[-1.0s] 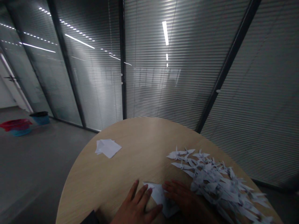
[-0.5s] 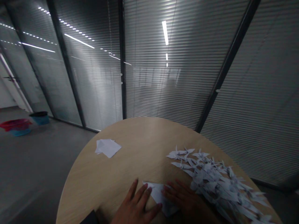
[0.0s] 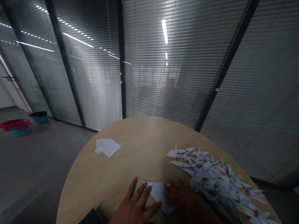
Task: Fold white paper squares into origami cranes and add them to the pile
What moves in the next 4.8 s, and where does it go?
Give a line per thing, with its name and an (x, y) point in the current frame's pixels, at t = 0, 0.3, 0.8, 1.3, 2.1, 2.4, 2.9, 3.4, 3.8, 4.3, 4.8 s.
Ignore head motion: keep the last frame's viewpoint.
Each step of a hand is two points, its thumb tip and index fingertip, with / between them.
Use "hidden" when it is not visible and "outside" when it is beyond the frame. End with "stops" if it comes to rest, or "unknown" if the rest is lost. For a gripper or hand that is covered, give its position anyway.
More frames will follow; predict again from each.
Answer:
left hand: outside/(163, 203) outside/(162, 203) (160, 215)/(166, 194) (157, 217)/(162, 194) (158, 221)/(160, 193) outside/(160, 194) (158, 223)/(160, 194) outside/(160, 195) (158, 223)/(160, 193) (156, 222)/(160, 194) (156, 221)/(161, 194)

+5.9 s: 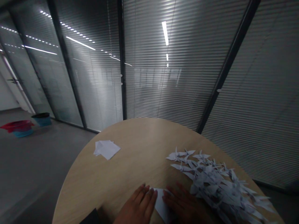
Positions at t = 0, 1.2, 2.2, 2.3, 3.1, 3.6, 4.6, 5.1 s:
left hand: (155, 221)/(158, 194) outside/(164, 201) outside/(165, 200) outside/(165, 201) (145, 221)/(158, 203) outside/(159, 203) outside/(163, 199) outside/(164, 199)

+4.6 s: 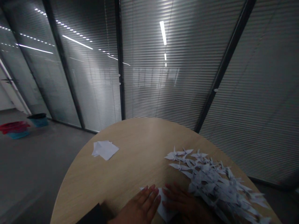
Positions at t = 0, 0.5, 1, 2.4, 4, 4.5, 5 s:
white paper square with printed text: (162, 201) (162, 203) (163, 200) (159, 200) (158, 199) (156, 196) (156, 191)
left hand: outside/(161, 200) outside/(162, 199) (159, 217)/(161, 201) (153, 216)/(154, 193) (147, 190)/(155, 180) (145, 187)/(151, 179) (142, 185)/(148, 180)
right hand: (176, 210)/(161, 202) (173, 207)/(158, 192) (175, 204)/(162, 189) (173, 204)/(159, 193) unknown

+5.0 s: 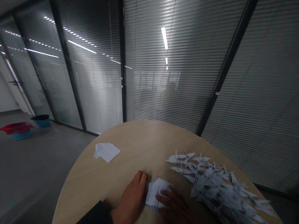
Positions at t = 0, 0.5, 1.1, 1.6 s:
left hand: (143, 188)/(150, 183) (146, 187)/(160, 183) (147, 196)/(156, 187) (151, 202)/(158, 191)
right hand: (167, 210)/(160, 212) (170, 210)/(159, 211) (184, 206)/(167, 199) (184, 204)/(169, 192)

